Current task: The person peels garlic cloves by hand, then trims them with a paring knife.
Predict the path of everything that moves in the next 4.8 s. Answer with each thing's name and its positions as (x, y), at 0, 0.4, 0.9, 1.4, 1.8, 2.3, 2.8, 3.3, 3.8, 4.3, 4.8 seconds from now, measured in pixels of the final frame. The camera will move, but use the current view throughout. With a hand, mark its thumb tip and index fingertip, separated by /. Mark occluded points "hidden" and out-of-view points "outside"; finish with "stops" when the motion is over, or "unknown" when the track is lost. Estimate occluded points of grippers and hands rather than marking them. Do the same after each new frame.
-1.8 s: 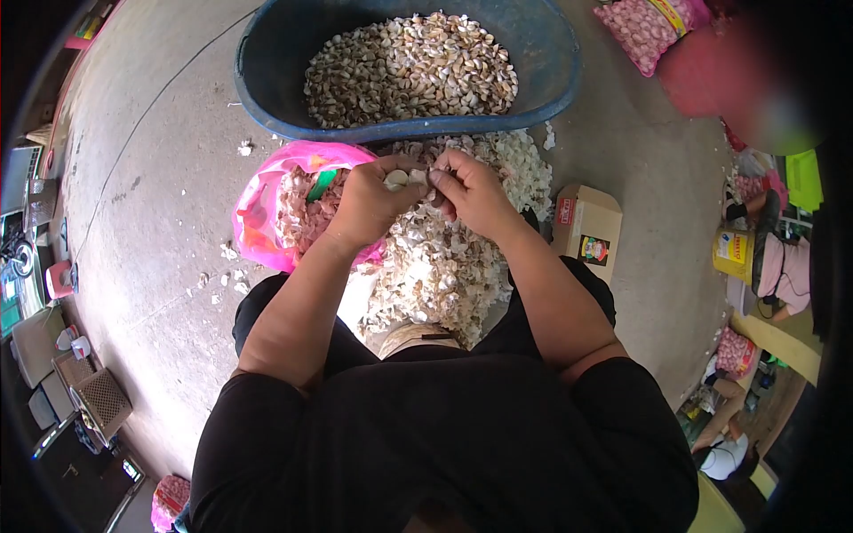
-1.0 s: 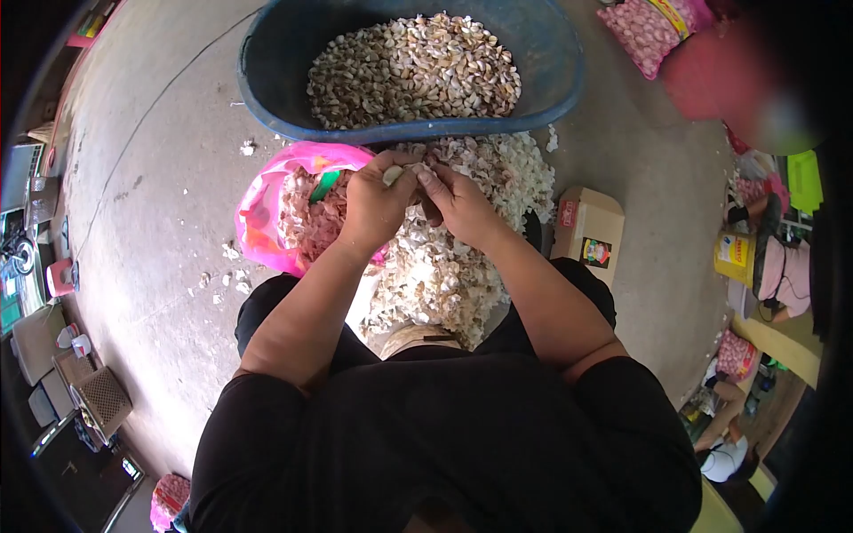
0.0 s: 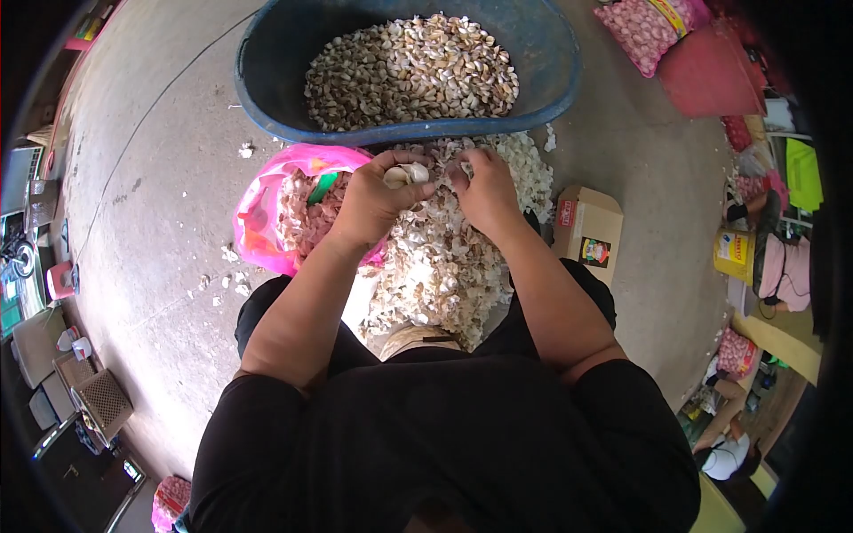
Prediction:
partly peeled garlic clove cluster: (405, 175) (412, 189) (406, 183) (415, 193) (397, 185) (410, 184) (380, 223) (448, 289) (464, 362) (420, 323) (435, 263)
left hand: (430, 186)/(425, 165) (428, 201)/(421, 170) (432, 184)/(423, 175) (434, 198)/(425, 187) (413, 193)/(413, 166) (427, 191)/(422, 180) (390, 213)/(401, 198) (473, 310)/(472, 275) (477, 349)/(485, 331) (440, 306)/(439, 293) (435, 262)/(439, 244)
right hand: (455, 160)/(468, 150) (425, 189)/(435, 184) (427, 205)/(439, 198) (440, 175)/(426, 186) (418, 198)/(410, 192) (424, 202)/(427, 196) (420, 224)/(432, 227) (486, 285)/(493, 279) (499, 366)/(509, 355) (440, 339)/(455, 327) (457, 219)/(438, 244)

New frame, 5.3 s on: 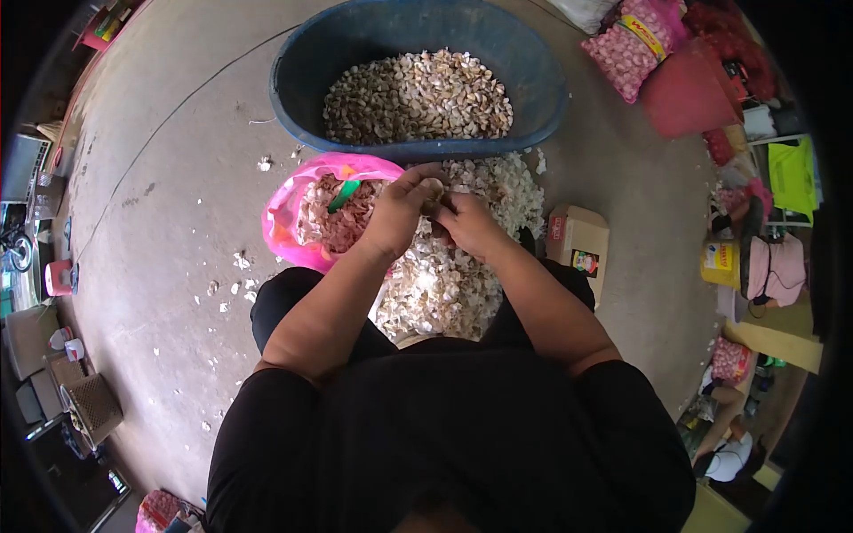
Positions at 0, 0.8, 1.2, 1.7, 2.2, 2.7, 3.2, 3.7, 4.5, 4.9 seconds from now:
partly peeled garlic clove cluster: (432, 192) (442, 179) (447, 186) (451, 181) (453, 176) (454, 182) (463, 176) (443, 185) (460, 178) (455, 178)
left hand: (434, 183)/(438, 169) (437, 190)/(437, 182) (441, 200)/(440, 187) (450, 185)/(445, 180) (449, 182)/(444, 171) (447, 177)/(444, 187) (441, 220)/(425, 226) (437, 189)/(438, 185) (446, 170)/(447, 165) (448, 180)/(448, 173)
right hand: (425, 203)/(429, 219) (450, 183)/(463, 179) (443, 189)/(453, 182) (460, 168)/(463, 170) (456, 175)/(455, 179) (458, 179)/(461, 179) (470, 157)/(458, 166) (444, 170)/(444, 174) (472, 170)/(467, 166) (459, 177)/(453, 195)

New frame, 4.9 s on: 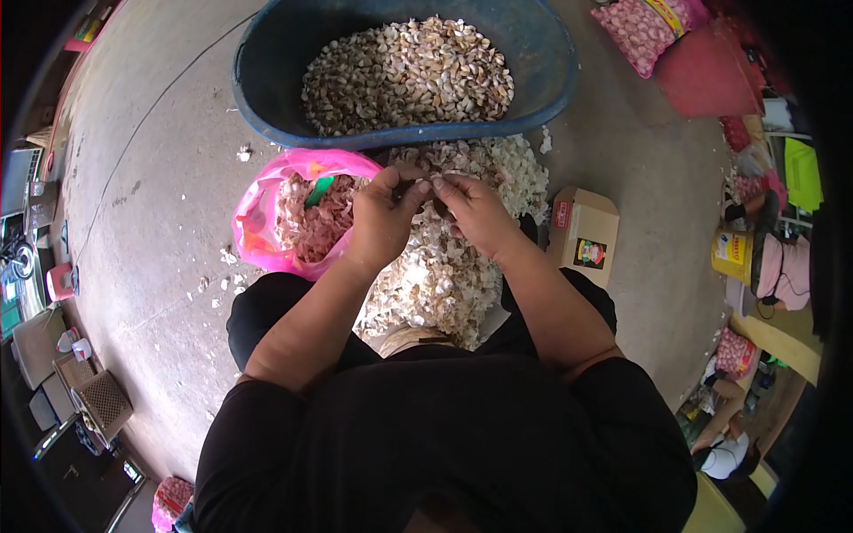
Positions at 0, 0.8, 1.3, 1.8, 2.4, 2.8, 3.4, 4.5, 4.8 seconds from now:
partly peeled garlic clove cluster: (432, 183) (430, 191) (462, 183) hidden hidden hidden hidden hidden hidden
whole garlic bulb: hidden hidden hidden hidden hidden hidden (311, 223) (391, 185) (380, 162)
green utility knife: (319, 191) (319, 191) (319, 191) (319, 191) (317, 196) (316, 193) (329, 205) (451, 193) (448, 197)
left hand: (422, 186)/(423, 176) (422, 186)/(421, 184) (420, 182)/(417, 182) (372, 241)/(351, 219) (324, 245)/(317, 240) (313, 225)/(306, 214) (321, 233)/(304, 209) (374, 159)/(405, 166) (362, 148)/(388, 145)
right hand: (435, 182)/(430, 202) (426, 206)/(435, 200) (455, 174)/(451, 186) (413, 79)/(400, 83) (335, 187)/(332, 179) (335, 188)/(338, 183) (339, 203)/(339, 197) (470, 221)/(468, 189) (468, 222)/(464, 190)

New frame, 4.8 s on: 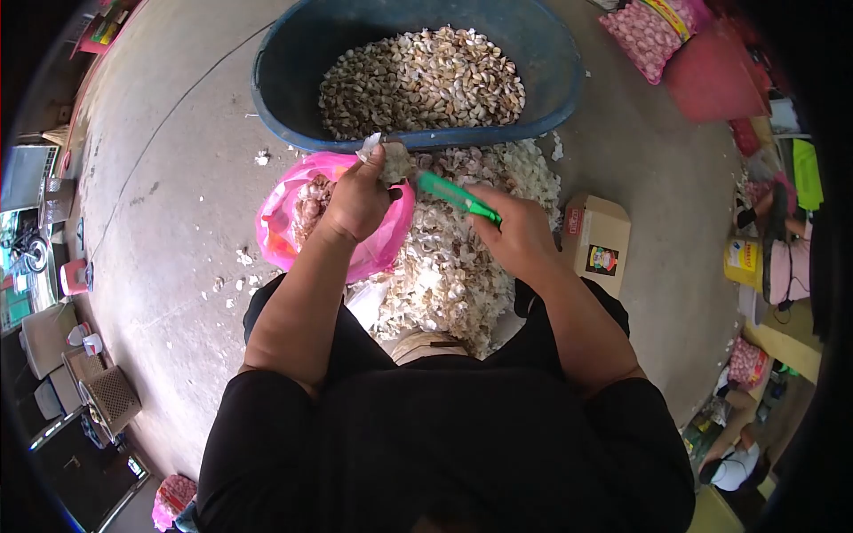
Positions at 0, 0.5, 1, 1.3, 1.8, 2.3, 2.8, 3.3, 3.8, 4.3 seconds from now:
whole garlic bulb: (392, 161) (382, 152) (370, 161) (378, 165) (417, 175) (433, 186) (443, 190) (454, 192) (460, 189) (451, 192)
green utility knife: (457, 196) (457, 190) (429, 200) (355, 217) stops
left hand: (375, 148)/(400, 146) (377, 143)/(382, 133) (351, 141)/(370, 142) (351, 142)/(384, 144) (407, 156)/(424, 153) (421, 153)/(445, 162) (425, 154)/(449, 171) (438, 167)/(452, 172) (444, 172)/(457, 184) (431, 170)/(443, 185)
right hand: (476, 218)/(472, 188) (476, 219)/(467, 186) (445, 221)/(438, 203) (403, 184)/(409, 158) (425, 193)/(433, 186) (474, 186)/(469, 197) (443, 199)/(455, 191) (462, 180)/(466, 184) (458, 186)/(465, 188) (467, 176)/(466, 187)

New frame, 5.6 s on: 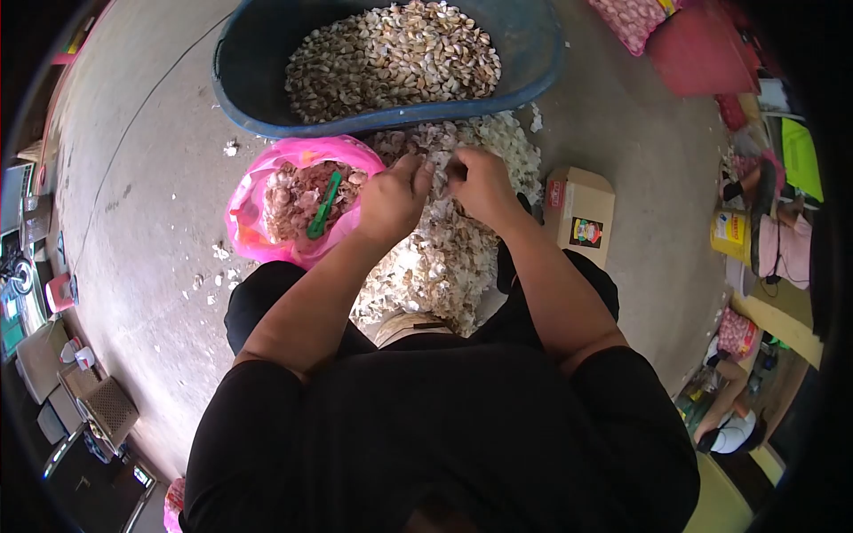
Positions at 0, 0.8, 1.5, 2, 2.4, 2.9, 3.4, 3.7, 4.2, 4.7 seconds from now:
whole garlic bulb: (424, 177) (422, 176) (410, 178) (404, 165) (431, 174) (431, 172) (428, 177) (426, 176) (427, 183) (424, 168)
left hand: (429, 166)/(418, 172) (428, 173)/(416, 172) (416, 162)/(412, 167) (405, 153)/(402, 163) (412, 157)/(409, 163) (423, 160)/(434, 167) (429, 161)/(434, 182) (427, 182)/(410, 172) (419, 168)/(425, 177) (430, 174)/(428, 158)
right hand: (446, 170)/(452, 166) (440, 185)/(447, 185) (448, 165)/(459, 173) (434, 167)/(436, 165) (446, 151)/(431, 162) (438, 160)/(436, 164) (430, 189)/(435, 177) (433, 185)/(445, 188) (430, 185)/(445, 187) (434, 171)/(436, 177)

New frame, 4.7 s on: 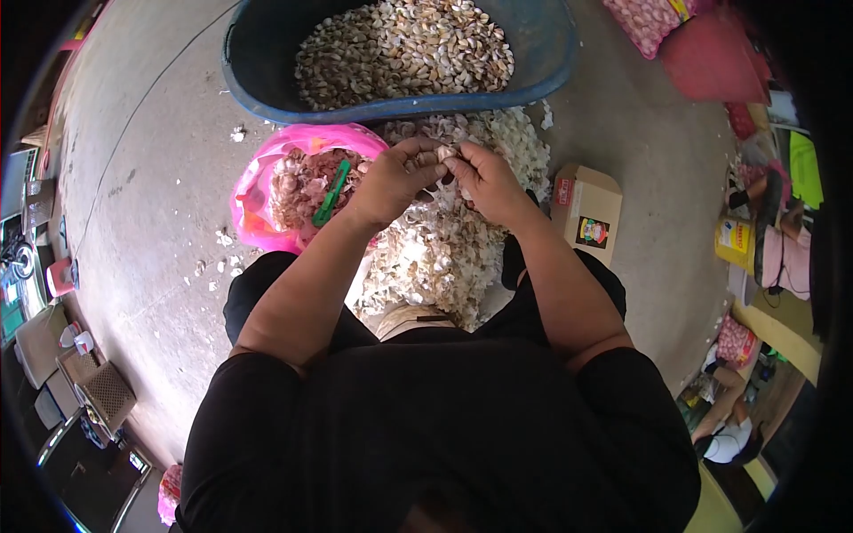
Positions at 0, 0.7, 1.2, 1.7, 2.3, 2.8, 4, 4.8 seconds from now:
whole garlic bulb: (437, 159) (427, 172) (398, 164) (412, 195) (404, 175) (420, 175) (415, 166) (412, 192)
left hand: (444, 164)/(442, 149) (437, 165)/(435, 166) (410, 155)/(411, 153) (411, 189)/(407, 190) (404, 160)/(409, 164) (414, 172)/(415, 162) (412, 163)/(415, 161) (416, 189)/(409, 205)
right hand: (447, 162)/(449, 169) (444, 192)/(455, 188) (451, 179)/(458, 171) (408, 213)/(421, 213) (415, 190)/(429, 195) (415, 191)/(431, 181) (425, 165)/(432, 159) (411, 208)/(419, 205)

